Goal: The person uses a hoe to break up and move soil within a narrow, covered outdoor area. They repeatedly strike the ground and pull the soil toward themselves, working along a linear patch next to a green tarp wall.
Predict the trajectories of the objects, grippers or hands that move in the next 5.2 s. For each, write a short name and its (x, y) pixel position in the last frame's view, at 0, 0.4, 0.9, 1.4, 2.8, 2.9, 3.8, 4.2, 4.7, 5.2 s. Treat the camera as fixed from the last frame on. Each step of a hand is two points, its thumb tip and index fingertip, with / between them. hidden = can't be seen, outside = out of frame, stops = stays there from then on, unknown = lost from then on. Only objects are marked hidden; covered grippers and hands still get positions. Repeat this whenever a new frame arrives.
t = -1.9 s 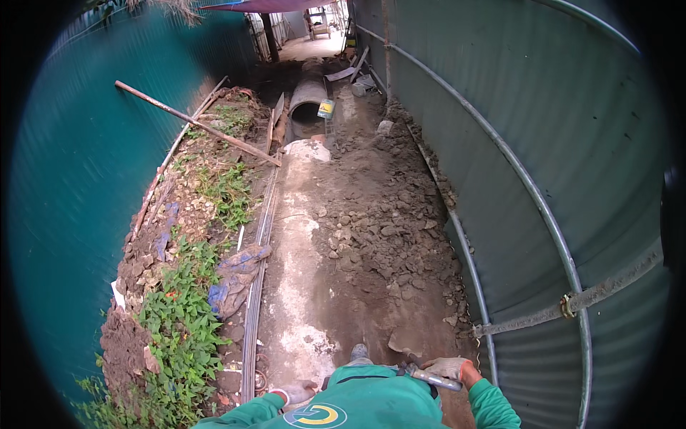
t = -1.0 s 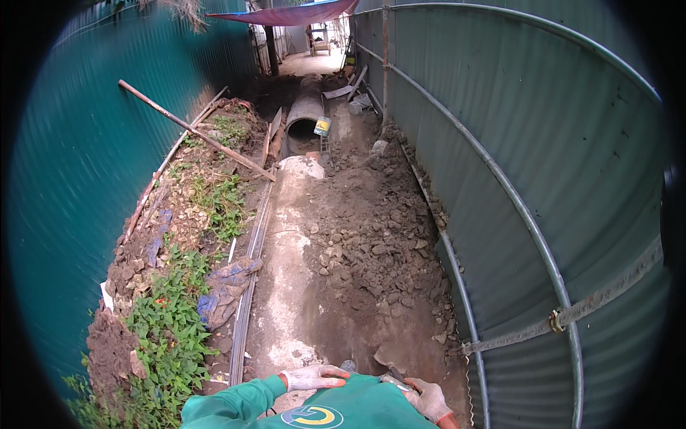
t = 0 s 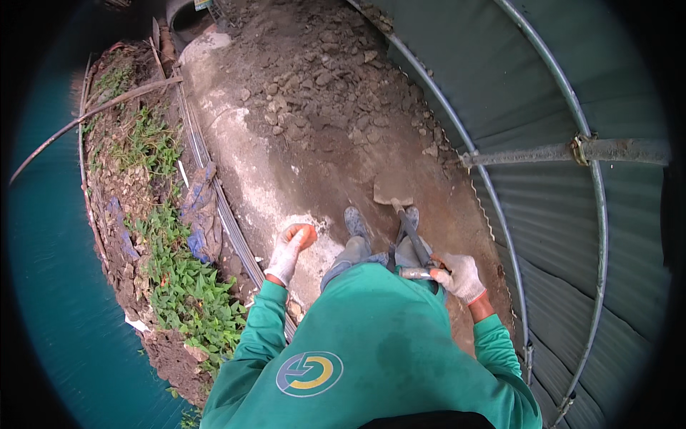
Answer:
shovel with grey metal T-handle: (411, 231) (401, 237) (416, 242) (427, 248) (427, 248) (427, 248) (427, 248) (427, 248) (416, 238) (426, 219)
left hand: (307, 226)/(311, 226) (362, 296)/(363, 280) (363, 286)/(365, 295) (393, 317)/(392, 306) (364, 345)/(377, 345) (353, 334)/(370, 332) (359, 276)/(359, 273) (352, 309)/(347, 304) (385, 277)/(378, 273) (359, 224)/(353, 219)
right hand: (430, 276)/(436, 257) (410, 279)/(418, 262) (418, 289)/(417, 270) (453, 324)/(442, 305) (509, 279)/(498, 271) (506, 276)/(495, 268) (498, 259)/(483, 249) (464, 242)/(464, 242) (411, 271)/(409, 260) (460, 266)/(459, 253)

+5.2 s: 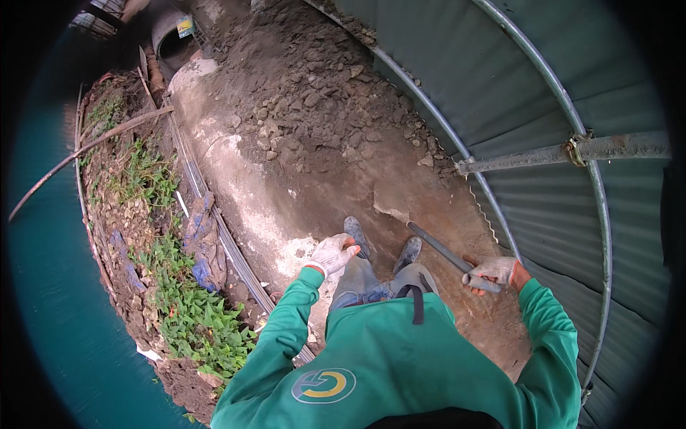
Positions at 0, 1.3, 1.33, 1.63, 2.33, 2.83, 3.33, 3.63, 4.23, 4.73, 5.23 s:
shovel with grey metal T-handle: (424, 236) (439, 253) (439, 252) (435, 248) (359, 205) (375, 232) (432, 256) (409, 208) (201, 292) (296, 268) (357, 259)
left hand: (358, 248)/(352, 243) (442, 256)/(442, 263) (443, 257)/(443, 264) (444, 257)/(445, 263) (362, 197)/(363, 202) (380, 225)/(379, 230) (445, 256)/(443, 261) (427, 205)/(426, 211) (195, 289)/(199, 292) (289, 266)/(293, 270) (342, 243)/(345, 245)
right hand: (462, 281)/(461, 266) (494, 323)/(486, 332) (497, 322)/(488, 331) (500, 305)/(496, 314) (419, 265)/(416, 273) (439, 300)/(435, 307) (488, 317)/(485, 328) (485, 256)/(486, 269) (224, 238)/(231, 230) (352, 196)/(357, 186) (450, 308)/(451, 311)

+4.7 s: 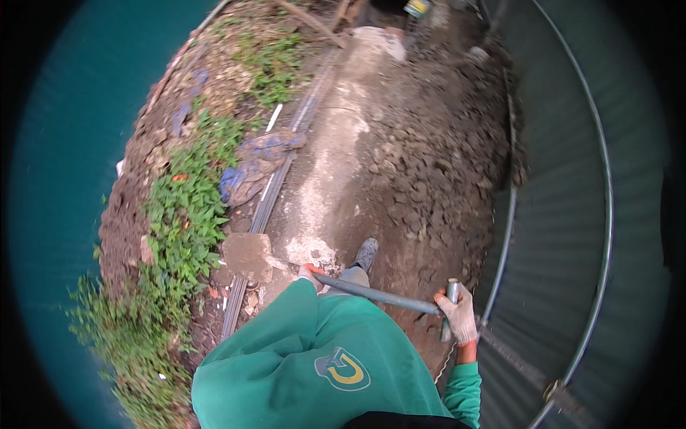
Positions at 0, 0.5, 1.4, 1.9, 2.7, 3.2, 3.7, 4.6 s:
shovel with grey metal T-handle: (327, 281) (363, 312) (410, 364) (425, 268) (388, 315) (407, 364) (295, 198) (336, 316)
left hand: (310, 263)/(311, 269) (359, 287)/(359, 291) (412, 367)/(409, 369) (429, 267)/(427, 267) (394, 314)/(393, 317) (412, 368)/(408, 369) (300, 179)/(304, 185) (327, 286)/(330, 290)
right hand: (436, 298)/(441, 293) (381, 401)/(379, 402) outside (421, 352)/(416, 355) (352, 400)/(347, 403) outside (425, 281)/(425, 287) (412, 392)/(414, 385)

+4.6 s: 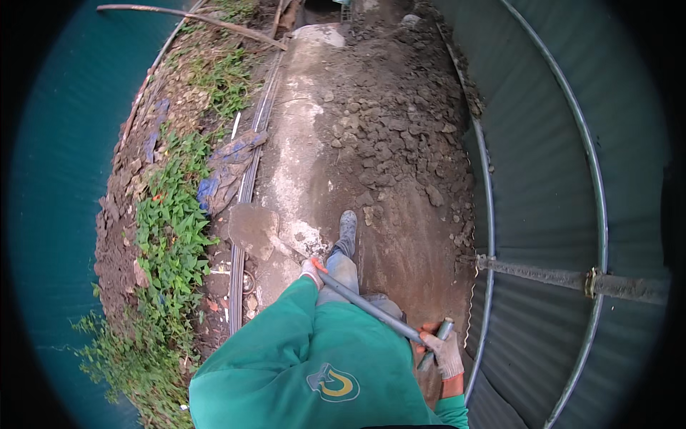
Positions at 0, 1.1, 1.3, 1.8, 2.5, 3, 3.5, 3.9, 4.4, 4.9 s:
shovel with grey metal T-handle: (322, 276) (378, 208) (378, 215) (372, 246) (415, 313) (298, 188) (254, 285) (294, 283) (365, 262) (390, 267)
left hand: (312, 257)/(315, 259) (380, 214)/(380, 216) (383, 215)/(381, 218) (378, 244)/(376, 244) (423, 317)/(421, 320) (309, 178)/(311, 180) (239, 288)/(242, 292) (280, 268)/(280, 273) (366, 258)/(365, 261) (396, 271)/(395, 275)
right hand: (425, 334)/(427, 329) (383, 295)/(381, 299) (392, 291)/(388, 295) (382, 333)/(379, 337) outside (432, 228)/(436, 236) (283, 239)/(292, 237) (393, 299)/(398, 297) (407, 353)/(406, 357) (429, 341)/(424, 347)

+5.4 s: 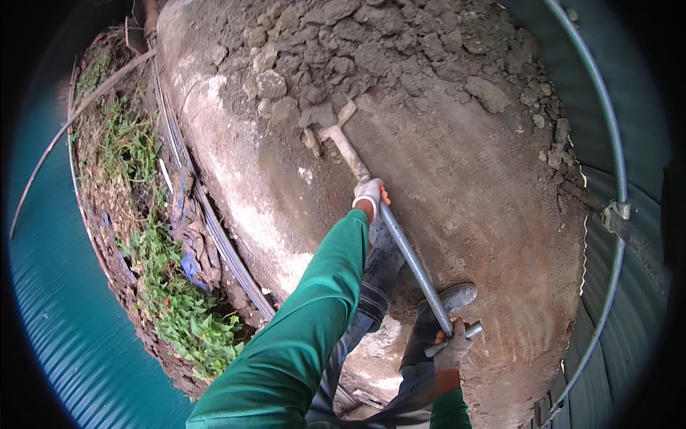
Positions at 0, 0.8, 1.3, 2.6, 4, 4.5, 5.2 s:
shovel with grey metal T-handle: (372, 193) (457, 354) (500, 395) outside (151, 265) (156, 274) (79, 263)
small muddy scrap of debris: hidden hidden hidden hidden (319, 83) (333, 87) (457, 119)
left hand: (380, 180)/(379, 184) (470, 329)/(469, 334) (528, 359)/(528, 363) (220, 384)/(228, 391) (69, 381)/(75, 383) (82, 401)/(86, 402) (58, 345)/(56, 336)
right hand: (463, 317)/(458, 323) outside unknown

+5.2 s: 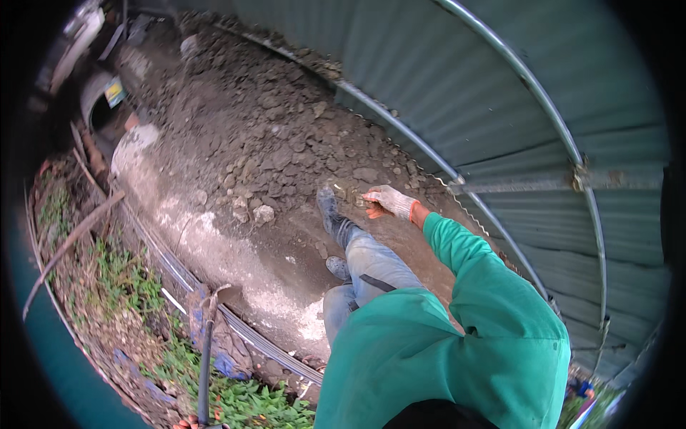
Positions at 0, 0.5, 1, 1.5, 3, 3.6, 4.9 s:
shovel with grey metal T-handle: (208, 330) (224, 327) (281, 334) (262, 343) (353, 308) (459, 284) (437, 271)
small muddy scrap of debris: (359, 199) (444, 274) (498, 304) (499, 266) stops
left hand: (184, 427)/(178, 420) (153, 326)/(153, 319) (212, 312)/(209, 311) (198, 322)/(200, 326) (314, 283)/(320, 285) (451, 293)/(450, 298) (429, 283)/(425, 284)
right hand: (364, 196)/(370, 203) (478, 281)/(474, 285) (537, 307)/(532, 309) (482, 285)/(482, 280) (411, 369)/(398, 356) (482, 358)/(476, 359) (456, 347)/(448, 348)

